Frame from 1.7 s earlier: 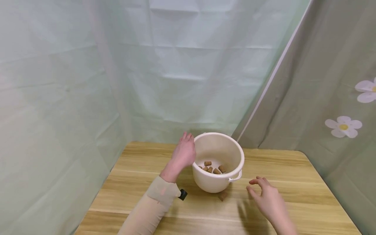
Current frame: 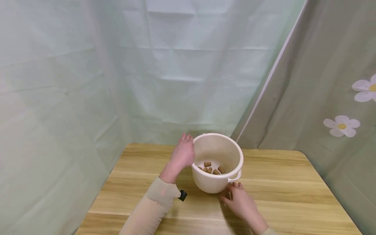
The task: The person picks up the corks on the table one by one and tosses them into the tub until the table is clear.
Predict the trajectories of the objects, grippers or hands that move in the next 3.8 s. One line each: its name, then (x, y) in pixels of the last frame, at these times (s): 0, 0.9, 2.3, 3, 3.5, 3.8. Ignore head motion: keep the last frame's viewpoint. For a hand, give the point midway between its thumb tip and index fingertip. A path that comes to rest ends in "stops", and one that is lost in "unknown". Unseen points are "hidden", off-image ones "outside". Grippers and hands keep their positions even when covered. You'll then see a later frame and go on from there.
brown cork: (223, 196) (225, 195) (234, 195) (238, 193) (240, 192) hidden
right hand: (216, 195) (217, 201) (227, 197) (231, 195) (234, 194) unknown

